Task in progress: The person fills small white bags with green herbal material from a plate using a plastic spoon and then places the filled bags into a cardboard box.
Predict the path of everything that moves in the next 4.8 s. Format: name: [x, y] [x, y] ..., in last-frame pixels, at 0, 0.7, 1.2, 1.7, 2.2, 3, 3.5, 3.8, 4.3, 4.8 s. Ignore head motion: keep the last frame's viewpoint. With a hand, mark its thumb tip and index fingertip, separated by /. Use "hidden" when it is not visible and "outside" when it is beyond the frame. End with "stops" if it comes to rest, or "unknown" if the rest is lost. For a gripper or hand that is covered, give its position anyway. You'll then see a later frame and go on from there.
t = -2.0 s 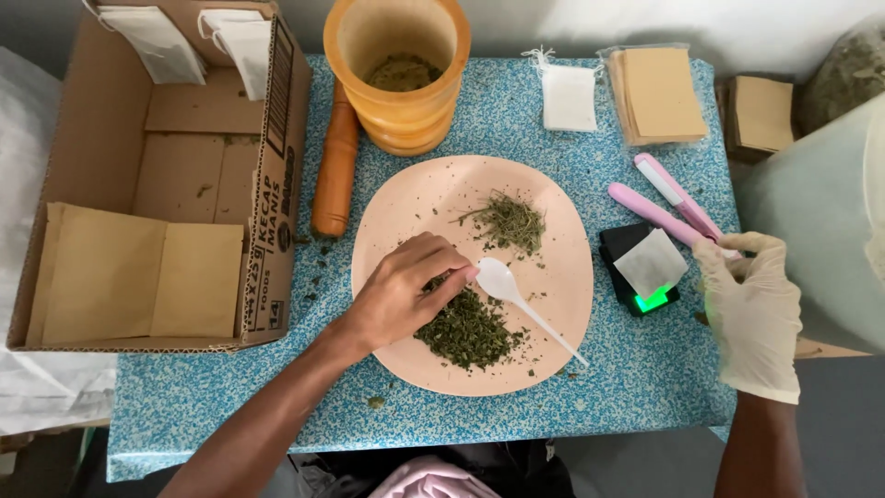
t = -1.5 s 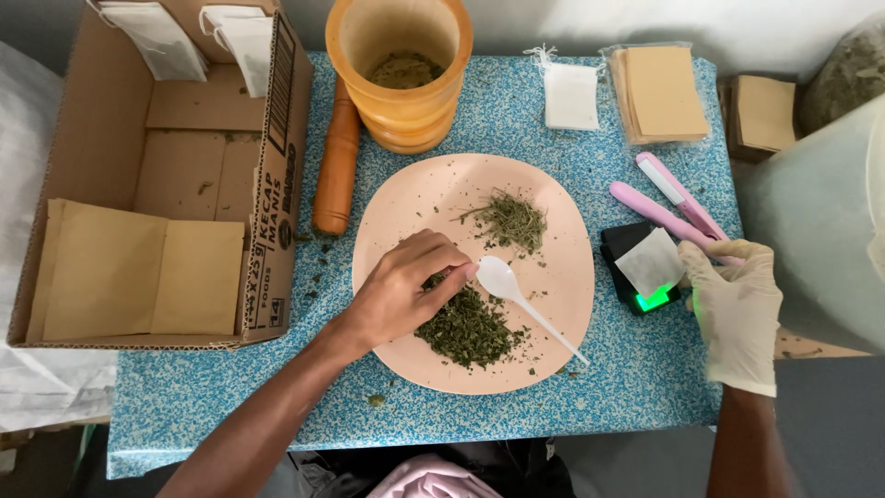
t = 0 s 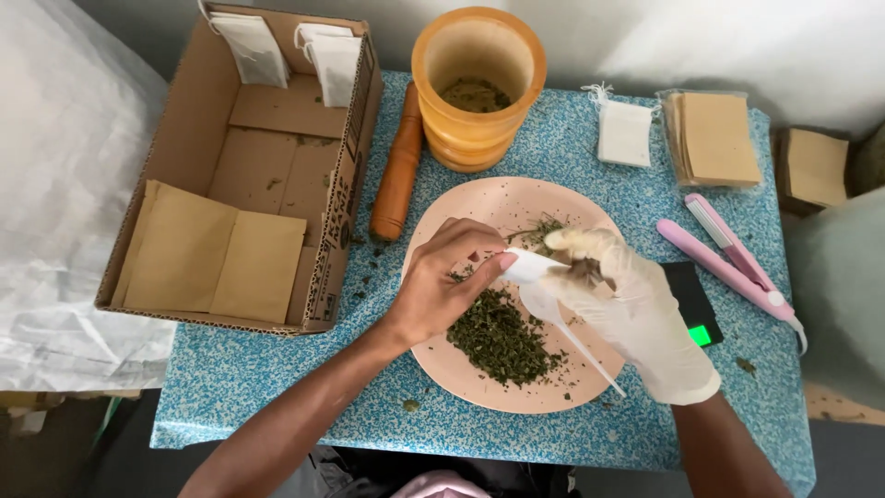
small white filled tea bag: [534, 268] [390, 162] [250, 49] [248, 54] [239, 47] [252, 55] stops
left hand: [505, 259]/[512, 253] [355, 149]/[352, 149] [222, 35]/[198, 39] [261, 136]/[281, 91] [253, 120]/[282, 76] [514, 216]/[514, 199] [601, 156]/[609, 146] [592, 163]/[605, 149] [591, 162]/[604, 151] [592, 169]/[599, 157]
right hand: [548, 278]/[554, 237] [400, 148]/[393, 138] [278, 21]/[252, 18] [266, 46]/[274, 27] [266, 43]/[252, 27] [563, 226]/[568, 207] [632, 172]/[628, 149] [630, 169]/[629, 164] [630, 156]/[625, 149] [665, 145]/[658, 137]

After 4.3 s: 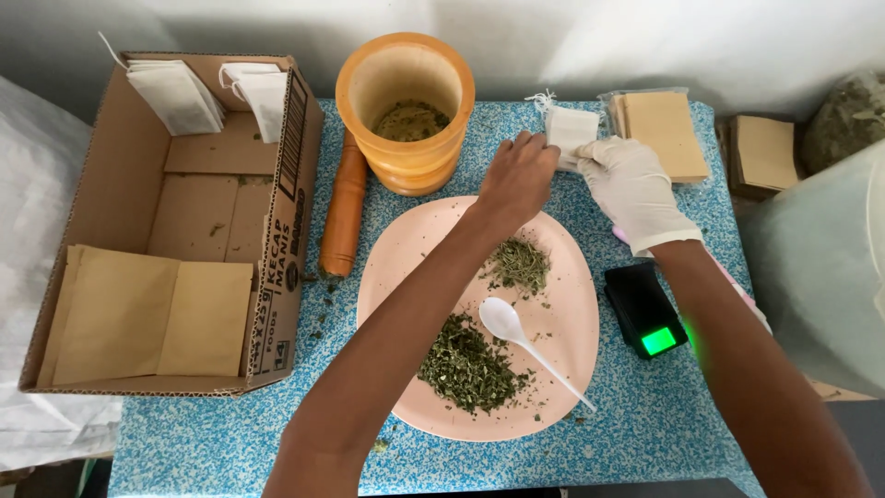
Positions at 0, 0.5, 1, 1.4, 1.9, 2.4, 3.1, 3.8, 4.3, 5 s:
small white drawstring tea bag: [571, 134] [574, 139] [484, 230] [455, 287] [461, 312] [458, 309] [456, 303] [453, 307] [444, 291] [448, 290]
left hand: [540, 170]/[552, 159] [542, 177]/[547, 165] [497, 219]/[493, 219] [451, 273]/[463, 266] [467, 305]/[470, 300] [460, 299]/[466, 295] [459, 294]/[462, 285] [458, 305]/[460, 291] [453, 292]/[446, 280] [447, 283]/[450, 277]
right hand: [578, 160]/[573, 154] [605, 150]/[598, 143] [503, 283]/[499, 270] [486, 276]/[492, 246] [504, 313]/[482, 290] [498, 316]/[488, 293] [498, 309]/[492, 280] [492, 320]/[487, 298] [474, 286]/[467, 279] [479, 306]/[460, 288]

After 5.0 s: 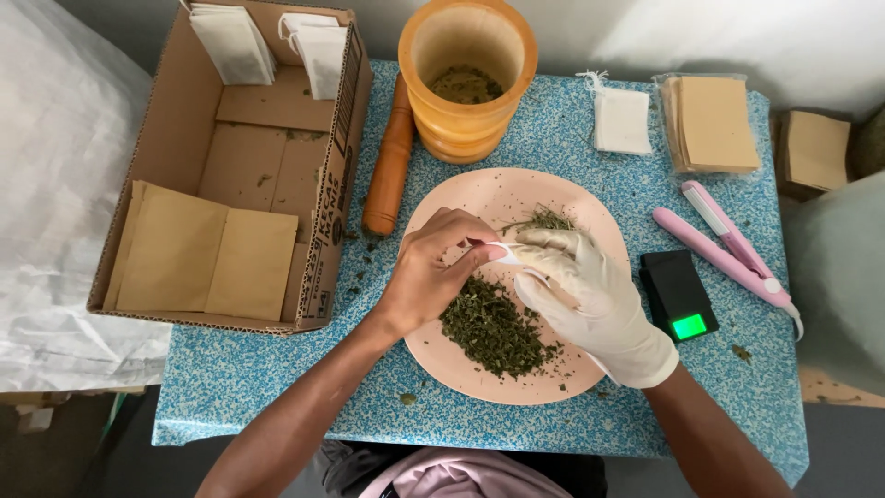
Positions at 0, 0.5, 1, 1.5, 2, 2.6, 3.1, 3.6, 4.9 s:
white plastic spoon: [589, 357] [589, 357] [589, 357] [589, 357] [589, 357] [589, 357] [589, 357] [589, 357] [568, 332]
left hand: [498, 249]/[502, 243] [500, 258]/[509, 243] [493, 253]/[500, 245] [501, 257]/[519, 253] [497, 266]/[517, 262] [510, 271]/[524, 243] [500, 256]/[520, 244] [524, 287]/[525, 224] [504, 262]/[498, 204]
right hand: [528, 273]/[516, 253] [537, 260]/[542, 240] [539, 275]/[529, 259] [542, 270]/[552, 247] [527, 278]/[533, 267] [542, 277]/[542, 266] [545, 285]/[532, 269] [533, 292]/[535, 259] [570, 329]/[555, 291]

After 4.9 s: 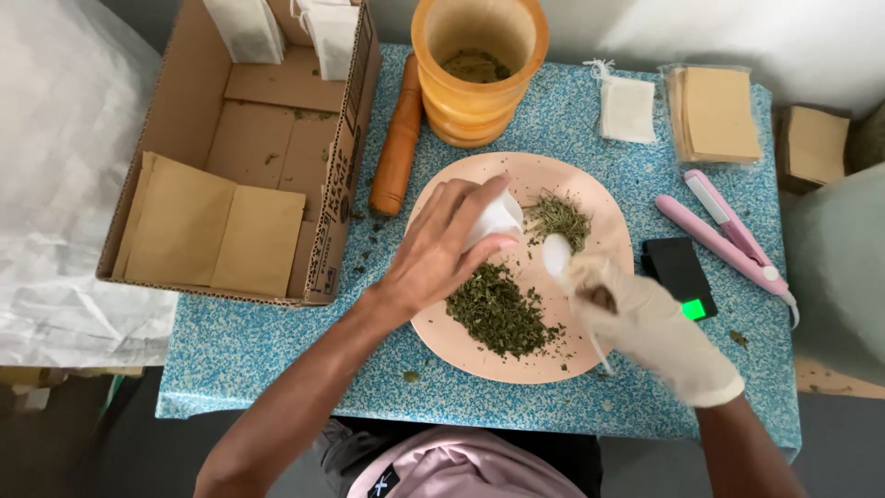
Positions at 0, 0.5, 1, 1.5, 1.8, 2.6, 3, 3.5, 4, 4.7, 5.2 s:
small white drawstring tea bag: [495, 221] [472, 197] [476, 219] [481, 224] [478, 228] [485, 223] [488, 225] [492, 229] [490, 224] [478, 214] [482, 212]
white plastic spoon: [577, 297] [561, 240] [571, 240] [555, 235] [538, 255] [562, 248] [605, 208] [564, 221] [555, 252] [543, 234] [540, 253]
left hand: [510, 239]/[506, 182] [495, 214]/[476, 142] [496, 240]/[487, 176] [495, 246]/[494, 187] [491, 252]/[492, 188] [499, 252]/[495, 185] [502, 255]/[497, 187] [508, 259]/[503, 194] [507, 246]/[496, 182] [486, 227]/[482, 172] [487, 229]/[486, 177]
right hand: [573, 308]/[558, 271] [562, 261]/[544, 229] [566, 225]/[558, 222] [554, 228]/[549, 230] [553, 242]/[541, 241] [578, 221]/[567, 232] [632, 186]/[630, 195] [561, 216]/[550, 221] [545, 254]/[534, 238] [561, 219]/[545, 226] [554, 230]/[543, 241]

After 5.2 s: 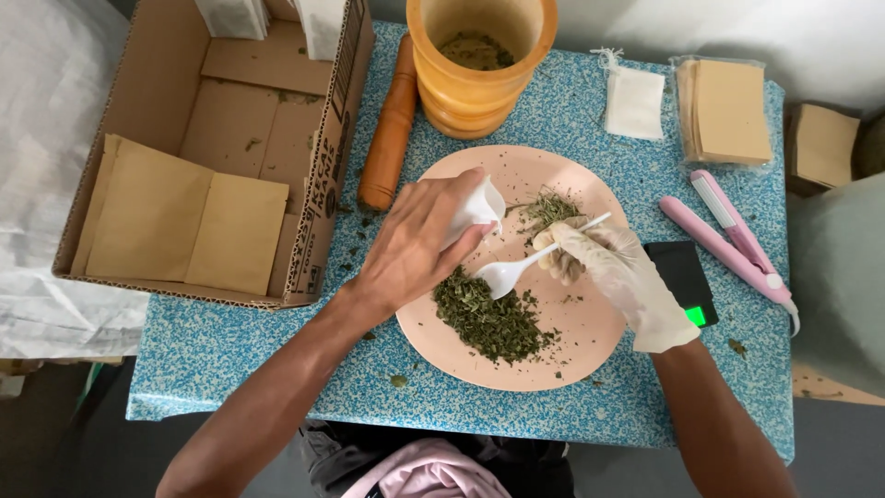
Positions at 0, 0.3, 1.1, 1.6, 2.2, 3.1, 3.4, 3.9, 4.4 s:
small white drawstring tea bag: [477, 212] [476, 212] [486, 220] [489, 229] [486, 215] [486, 217] [487, 217] [487, 222] [495, 242]
white plastic spoon: [536, 256] [536, 254] [613, 198] [562, 227] [616, 238] [560, 272] [572, 272] [597, 265] [620, 221]
left hand: [482, 229]/[483, 174] [484, 227]/[485, 174] [500, 247]/[490, 182] [503, 256]/[494, 190] [491, 235]/[486, 177] [488, 235]/[493, 183] [487, 235]/[493, 181] [492, 243]/[494, 184] [508, 270]/[505, 202]
right hand: [552, 231]/[540, 242] [552, 228]/[536, 241] [668, 184]/[665, 205] [563, 221]/[548, 212] [650, 231]/[619, 225] [579, 265]/[567, 268] [586, 249]/[572, 258] [625, 235]/[610, 241] [663, 191]/[640, 219]

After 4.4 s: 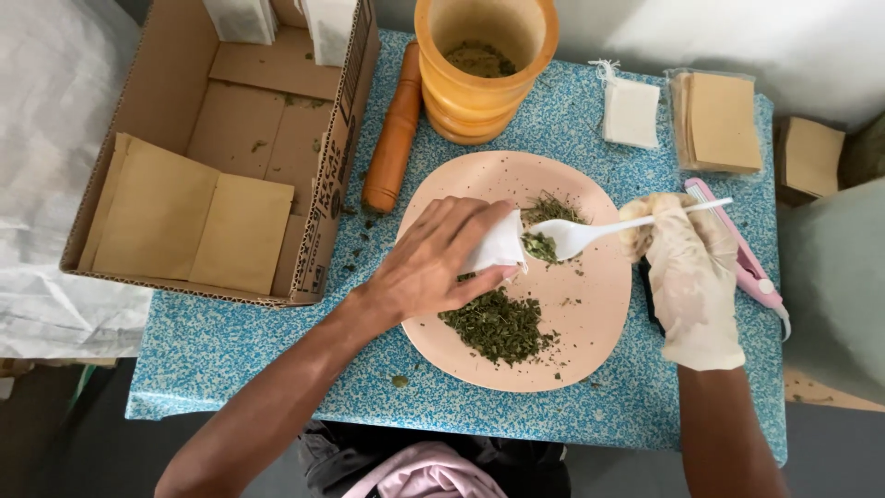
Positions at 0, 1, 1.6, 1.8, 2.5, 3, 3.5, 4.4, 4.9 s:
small white drawstring tea bag: [498, 245] [493, 244] [493, 232] [488, 227] [482, 224] [485, 229] [488, 237] [494, 248] [495, 243]
white plastic spoon: [619, 225] [532, 216] [577, 249] [628, 236] [596, 257] [564, 273] [565, 270] [570, 253] [635, 261]
left hand: [511, 272]/[509, 205] [510, 264]/[508, 210] [506, 259]/[499, 195] [501, 253]/[492, 190] [493, 238]/[493, 185] [493, 243]/[498, 196] [499, 256]/[497, 198] [507, 277]/[509, 210] [508, 264]/[504, 203]
right hand: [662, 197]/[639, 224] [528, 213]/[535, 218] [583, 246]/[574, 227] [652, 210]/[618, 226] [611, 219]/[591, 238] [569, 236]/[556, 261] [583, 226]/[564, 250] [579, 245]/[560, 241] [676, 263]/[654, 257]

